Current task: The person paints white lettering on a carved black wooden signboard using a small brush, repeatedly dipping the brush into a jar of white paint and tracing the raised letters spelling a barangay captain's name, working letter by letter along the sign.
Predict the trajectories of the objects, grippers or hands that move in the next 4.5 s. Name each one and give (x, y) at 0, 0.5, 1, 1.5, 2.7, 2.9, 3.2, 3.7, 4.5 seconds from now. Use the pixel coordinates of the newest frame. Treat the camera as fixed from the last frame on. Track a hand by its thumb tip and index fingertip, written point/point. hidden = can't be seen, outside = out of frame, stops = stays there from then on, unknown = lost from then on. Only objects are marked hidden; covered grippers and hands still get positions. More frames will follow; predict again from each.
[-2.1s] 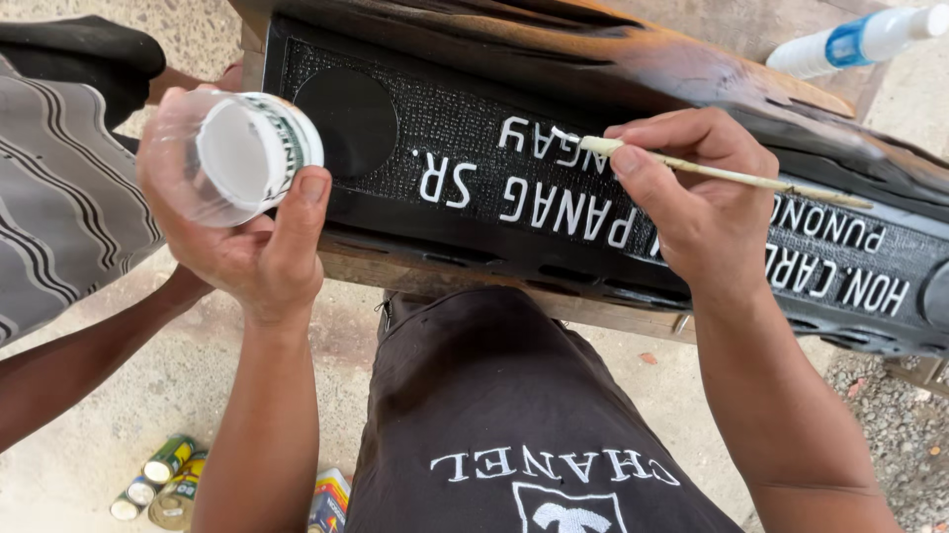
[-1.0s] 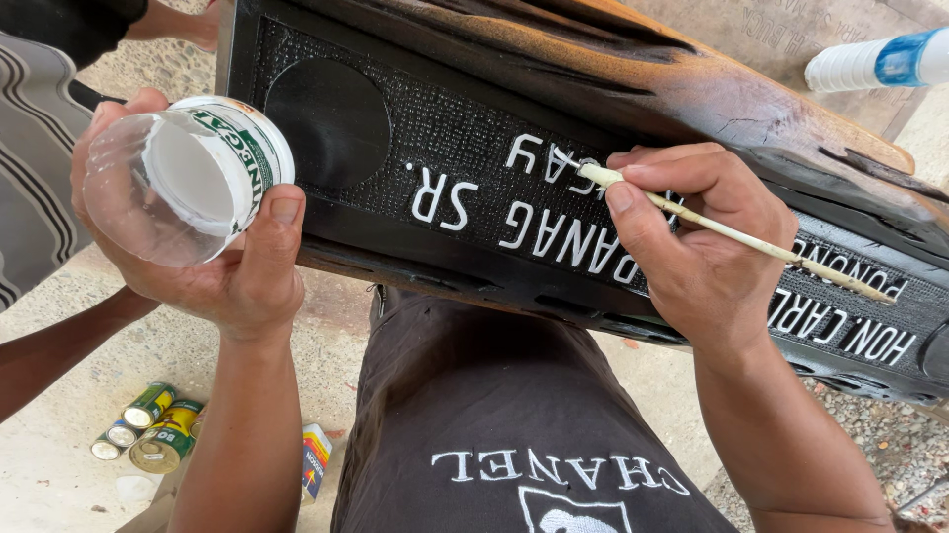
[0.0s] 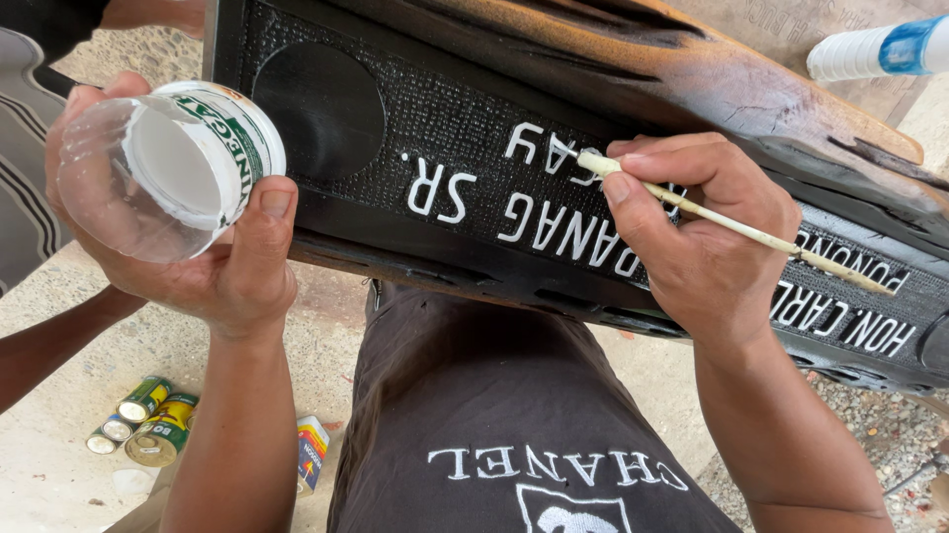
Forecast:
cut plastic vinegar bottle paint cup: (172, 172) (178, 171) (185, 163) (190, 144) (196, 141) (200, 140) stops
thin long-handled paintbrush: (722, 221) (728, 219) (735, 210) (750, 197) (761, 200) (769, 195) (763, 204) (775, 198) (772, 202)
left hand: (287, 184)/(103, 95) (291, 184)/(107, 99) (296, 182)/(124, 98) (303, 166)/(125, 86) (302, 162)/(136, 71) (301, 160)/(128, 67) (306, 155)/(132, 63) (305, 155)/(129, 62) (307, 146)/(108, 53)
right hand: (617, 174)/(633, 167) (624, 164)/(638, 159) (632, 157)/(650, 154) (640, 146)/(659, 143) (644, 158)/(661, 151) (645, 155)/(663, 148) (638, 164)/(656, 157) (652, 157)/(670, 151) (651, 158)/(667, 155)

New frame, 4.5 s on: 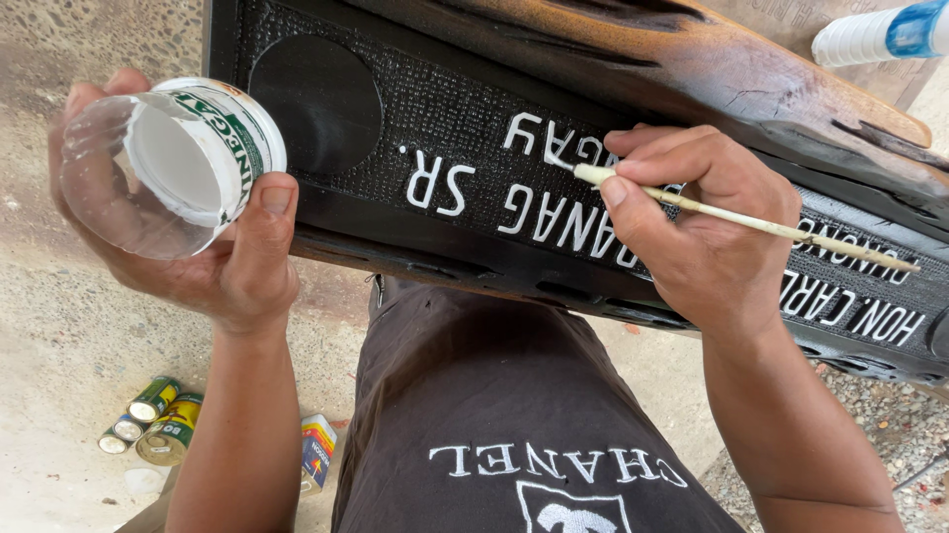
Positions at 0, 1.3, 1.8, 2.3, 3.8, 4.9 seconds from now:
cut plastic vinegar bottle paint cup: (173, 167) (415, 421) (442, 409) (380, 359) (154, 203) (151, 209)
thin long-handled paintbrush: (734, 218) outside outside (830, 512) (778, 254) (784, 261)
left hand: (277, 170)/(76, 94) (428, 419)/(406, 406) (451, 424)/(440, 380) (423, 349)/(349, 316) (277, 212)/(48, 129) (273, 219)/(52, 143)
right hand: (616, 174)/(632, 171) (487, 473)/(510, 455) (634, 501)/(633, 487) (744, 444)/(731, 439) (660, 204)/(675, 192) (664, 214)/(678, 202)

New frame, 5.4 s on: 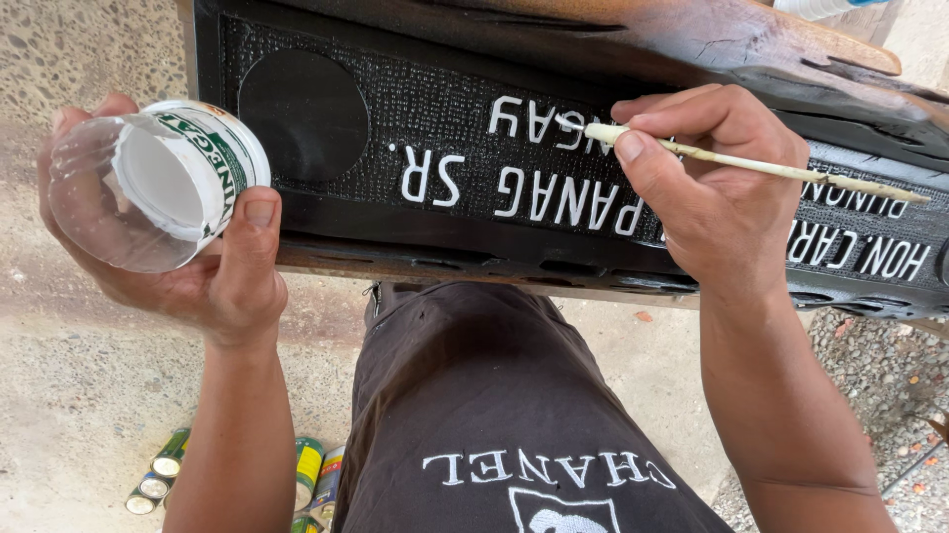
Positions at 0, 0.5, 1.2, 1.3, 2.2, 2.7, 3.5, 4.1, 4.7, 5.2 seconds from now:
cut plastic vinegar bottle paint cup: (159, 185) (158, 185) (159, 191) (159, 192) (157, 196) (158, 200) (489, 296) (505, 351) (507, 340) (422, 310)
thin long-handled paintbrush: (741, 161) (723, 172) (726, 173) (725, 174) (722, 179) (723, 177) (737, 409) (691, 424) (769, 428) (777, 359)
left hand: (265, 191)/(71, 124) (260, 197)/(73, 123) (268, 194)/(81, 128) (269, 192)/(80, 125) (265, 192)/(66, 127) (266, 198)/(67, 136) (505, 311)/(472, 253) (509, 360)/(507, 326) (510, 364)/(508, 302) (467, 308)/(398, 257)
right hand: (626, 132)/(644, 123) (616, 137)/(633, 129) (619, 135)/(638, 131) (621, 136)/(637, 132) (617, 135)/(632, 134) (618, 138)/(635, 136) (621, 354)/(648, 338) (548, 375)/(567, 357) (677, 397)/(675, 385) (704, 323)/(692, 325)

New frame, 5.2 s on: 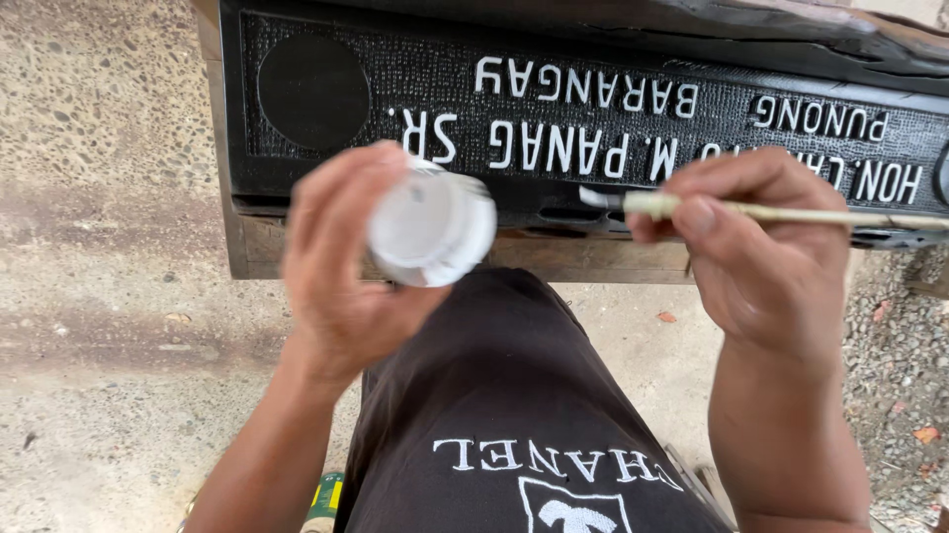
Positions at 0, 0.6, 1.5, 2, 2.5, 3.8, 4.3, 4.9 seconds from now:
cut plastic vinegar bottle paint cup: (430, 225) (203, 143) (201, 157) (203, 162) stops
thin long-handled paintbrush: (767, 213) (698, 102) (691, 110) stops
left hand: (473, 233)/(402, 159) (283, 144)/(113, 70) (286, 167)/(117, 94) (288, 172)/(125, 102) (287, 180)/(129, 115) (289, 181)/(138, 110) (289, 180)/(129, 107) (286, 181)/(129, 109)
right hand: (693, 195)/(684, 203) (599, 86)/(613, 76) (587, 90)/(604, 88) (584, 93)/(601, 91) (584, 94)/(602, 93) (574, 98)/(589, 97) (578, 100)/(594, 98) (585, 99)/(600, 98)

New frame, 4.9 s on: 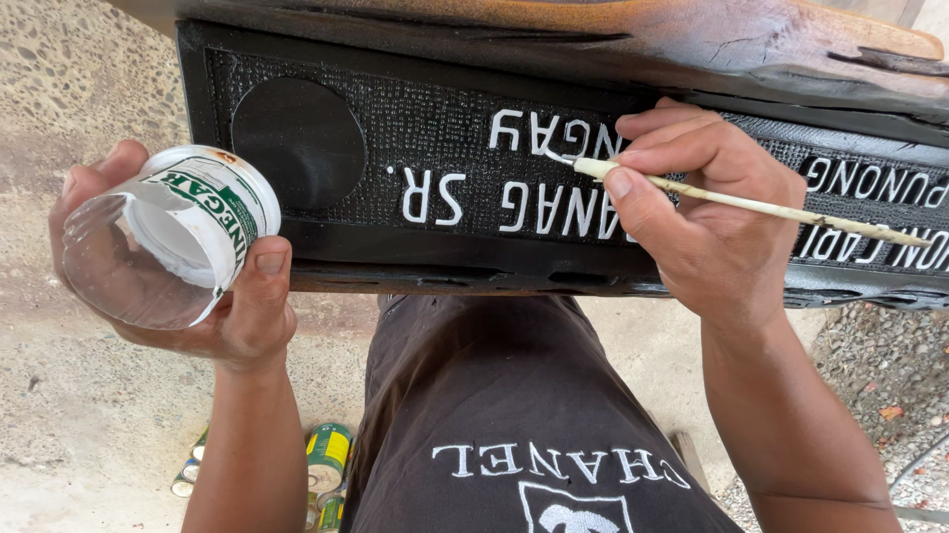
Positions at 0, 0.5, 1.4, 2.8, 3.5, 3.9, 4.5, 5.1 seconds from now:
cut plastic vinegar bottle paint cup: (171, 235) (173, 233) (572, 355) (470, 327) (144, 244) (152, 244) stops
thin long-handled paintbrush: (735, 201) (742, 196) (789, 470) (853, 373) (776, 178) (763, 187) stops
left hand: (269, 238)/(73, 180) (271, 234)/(82, 173) (564, 367)/(588, 323) (505, 330)/(447, 285) (233, 213)/outside (241, 223)/(39, 179) (239, 224)/(53, 176) (243, 221)/(51, 181)
right hand: (616, 166)/(633, 164) (629, 162)/(645, 156) (624, 397)/(647, 380) (790, 338)/(777, 335) (661, 148)/(683, 135) (646, 148)/(670, 139) (640, 149)/(667, 145) (638, 151)/(665, 151)

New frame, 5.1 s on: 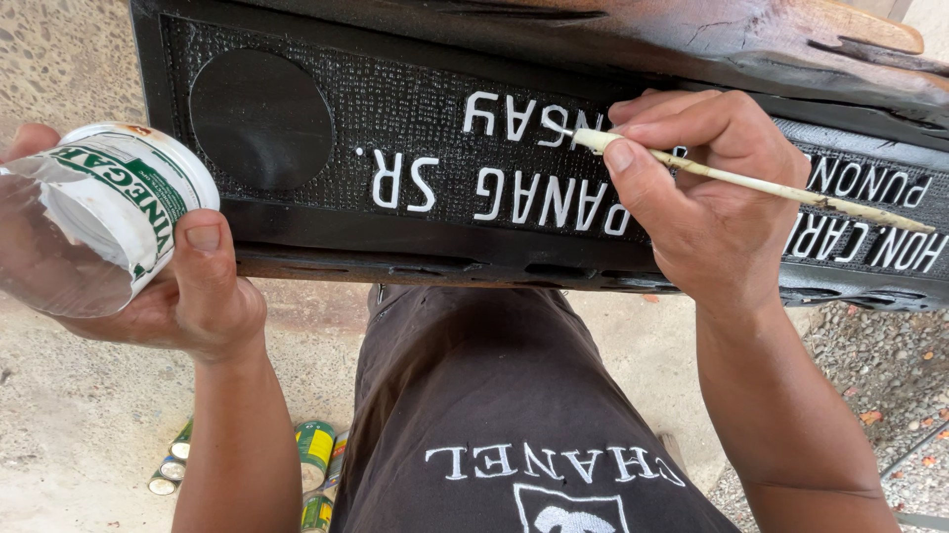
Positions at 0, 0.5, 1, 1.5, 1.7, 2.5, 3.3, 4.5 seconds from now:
cut plastic vinegar bottle paint cup: (101, 218) (100, 217) (100, 219) (101, 221) (102, 221) (106, 220) (99, 232) (514, 339)
thin long-handled paintbrush: (738, 179) (734, 181) (735, 181) (741, 179) (736, 179) (740, 180) (837, 201) (773, 429)
left hand: (200, 198)/outside (200, 200)/outside (197, 204)/outside (197, 205)/outside (199, 211)/outside (195, 213)/(7, 149) (220, 222)/outside (517, 350)/(512, 304)
right hand: (615, 136)/(642, 136) (613, 138)/(641, 138) (616, 133)/(643, 128) (627, 130)/(657, 130) (623, 129)/(649, 133) (626, 131)/(654, 135) (756, 158)/(789, 152) (647, 382)/(666, 363)

